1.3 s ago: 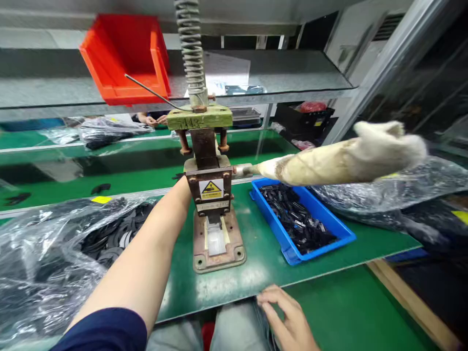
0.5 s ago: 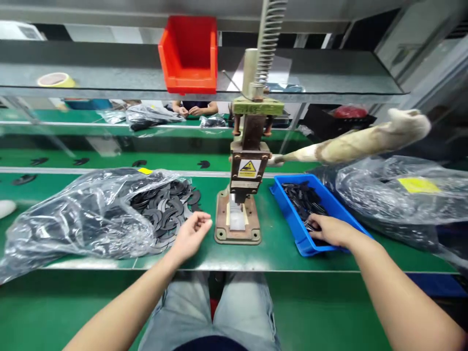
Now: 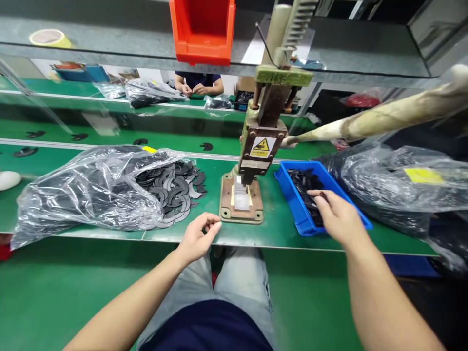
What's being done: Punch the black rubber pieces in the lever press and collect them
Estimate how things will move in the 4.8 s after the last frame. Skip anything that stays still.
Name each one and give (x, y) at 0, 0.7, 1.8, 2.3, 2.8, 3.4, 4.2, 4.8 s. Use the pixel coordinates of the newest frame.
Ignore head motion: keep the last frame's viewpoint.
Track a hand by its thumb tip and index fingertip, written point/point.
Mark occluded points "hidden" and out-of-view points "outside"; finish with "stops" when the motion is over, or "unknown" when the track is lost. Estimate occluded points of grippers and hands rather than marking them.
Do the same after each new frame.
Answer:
cloth-wrapped press lever: (373, 119) (373, 119) (373, 119) (375, 124) (300, 182) stops
small black strip: (313, 194) (237, 239) (233, 215) (242, 189) stops
curved black rubber piece: hidden hidden hidden hidden hidden hidden (208, 180) (224, 184)
left hand: (219, 224)/(220, 221) (230, 242)/(236, 237) (238, 221)/(237, 213) (238, 190)/(239, 191) (231, 190)/(235, 188) (208, 182)/(201, 176) (205, 179)/(210, 176) (224, 187)/(220, 189)
right hand: (310, 201)/(306, 196) (246, 242)/(242, 238) (269, 217)/(265, 205) outside/(388, 96) (295, 218)/(300, 226) stops

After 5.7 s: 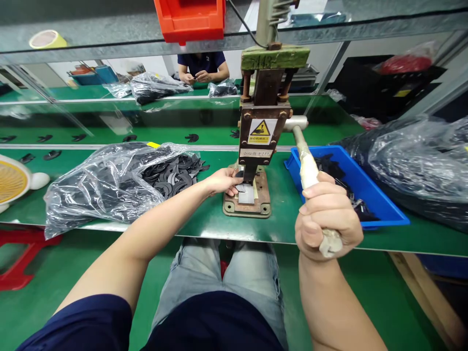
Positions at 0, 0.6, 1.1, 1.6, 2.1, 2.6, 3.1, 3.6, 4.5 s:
cloth-wrapped press lever: (309, 171) (308, 169) (306, 168) (305, 168) (302, 169) (302, 168) (362, 109) (355, 91) (355, 91)
small black strip: (247, 183) (247, 183) (247, 183) (247, 183) (247, 183) (247, 183) (245, 182) (241, 208) (239, 216)
curved black rubber piece: (240, 175) (241, 179) (245, 184) (245, 184) (245, 184) (245, 184) (244, 181) (240, 203) (237, 207)
curved black rubber piece: hidden hidden (209, 179) (217, 173) (234, 176) (236, 180) (235, 181) (227, 202) (231, 221)
left hand: (247, 180)/(240, 181) (250, 183)/(245, 181) (206, 172)/(204, 169) (221, 178)/(216, 178) (240, 180)/(233, 180) (241, 181)/(231, 182) (242, 181)/(234, 184) (234, 203)/(222, 207) (235, 211)/(221, 222)
right hand: (303, 217)/(310, 224) (304, 215)/(309, 222) (305, 214)/(309, 221) (304, 217)/(310, 223) (303, 215)/(311, 222) (303, 213)/(313, 223) (387, 140)/outside (239, 213)/(242, 205) (239, 224)/(237, 217)

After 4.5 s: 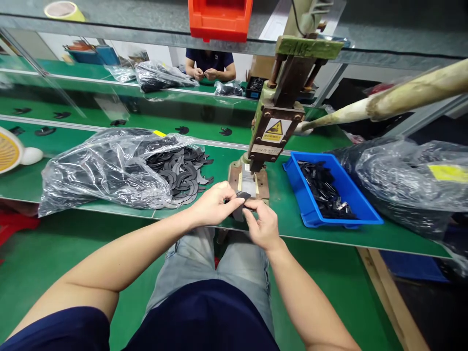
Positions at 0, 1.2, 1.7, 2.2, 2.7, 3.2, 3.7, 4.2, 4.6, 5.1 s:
cloth-wrapped press lever: (373, 105) (373, 105) (373, 105) (373, 105) (373, 105) (373, 105) (373, 105) (350, 132) (334, 152) (312, 163)
small black strip: hidden hidden hidden hidden (338, 185) (251, 206) (247, 212) (248, 175) stops
left hand: (244, 200)/(230, 209) (222, 198)/(220, 202) (221, 197)/(219, 201) (225, 199)/(222, 201) (221, 203)/(218, 205) (244, 220)/(247, 207) (241, 223)/(244, 217) (240, 178)/(244, 177) (243, 179)/(249, 179) (207, 162)/(211, 158)
right hand: (245, 212)/(243, 207) (292, 133)/(298, 129) (310, 158)/(314, 158) (311, 190)/(317, 188) (334, 181)/(341, 184) (260, 208)/(257, 212) (251, 214)/(248, 217) unknown

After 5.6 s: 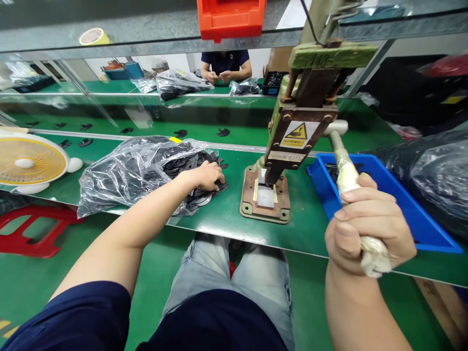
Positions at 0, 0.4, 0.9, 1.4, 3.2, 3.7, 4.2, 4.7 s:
curved black rubber piece: (222, 185) (225, 179) (236, 177) (246, 175) hidden hidden (264, 188) (264, 188)
curved black rubber piece: hidden hidden hidden hidden (222, 183) (222, 177) (229, 186) (247, 178)
left hand: (218, 190)/(222, 184) (228, 183)/(227, 181) (241, 178)/(233, 173) (252, 178)/(245, 178) (215, 191)/(223, 184) (214, 183)/(222, 183) (226, 187)/(234, 182) (251, 181)/(244, 183)

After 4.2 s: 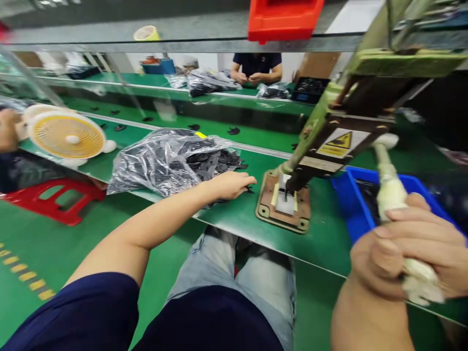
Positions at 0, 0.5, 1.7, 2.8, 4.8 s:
cloth-wrapped press lever: (392, 193) (392, 196) outside outside outside
small black strip: (286, 192) (286, 192) (285, 193) (283, 226) hidden
curved black rubber piece: (285, 194) (285, 194) (286, 190) (277, 221) hidden
curved black rubber piece: (249, 187) (267, 182) (274, 185) (266, 217) hidden
left hand: (246, 188)/(254, 184) (272, 186)/(264, 187) (286, 189)/(275, 188) (281, 213)/(267, 210) (257, 219)/(252, 222)

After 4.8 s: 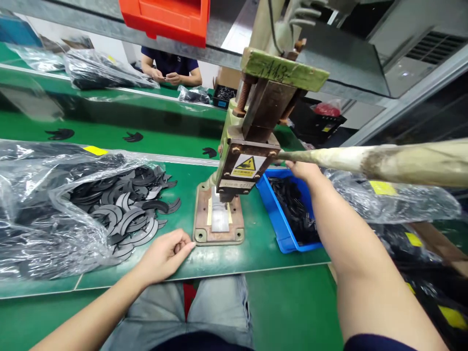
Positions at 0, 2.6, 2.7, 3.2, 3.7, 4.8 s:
cloth-wrapped press lever: (369, 161) (369, 161) (369, 161) (369, 161) (369, 161) (294, 220)
small black strip: hidden (273, 251) (249, 285) (197, 313) (197, 334) (214, 219)
left hand: (191, 245)/(187, 250) (136, 339)/(174, 296) (188, 299)/(201, 271) (204, 286)/(210, 270) (209, 291)/(203, 285) (215, 206)/(218, 207)

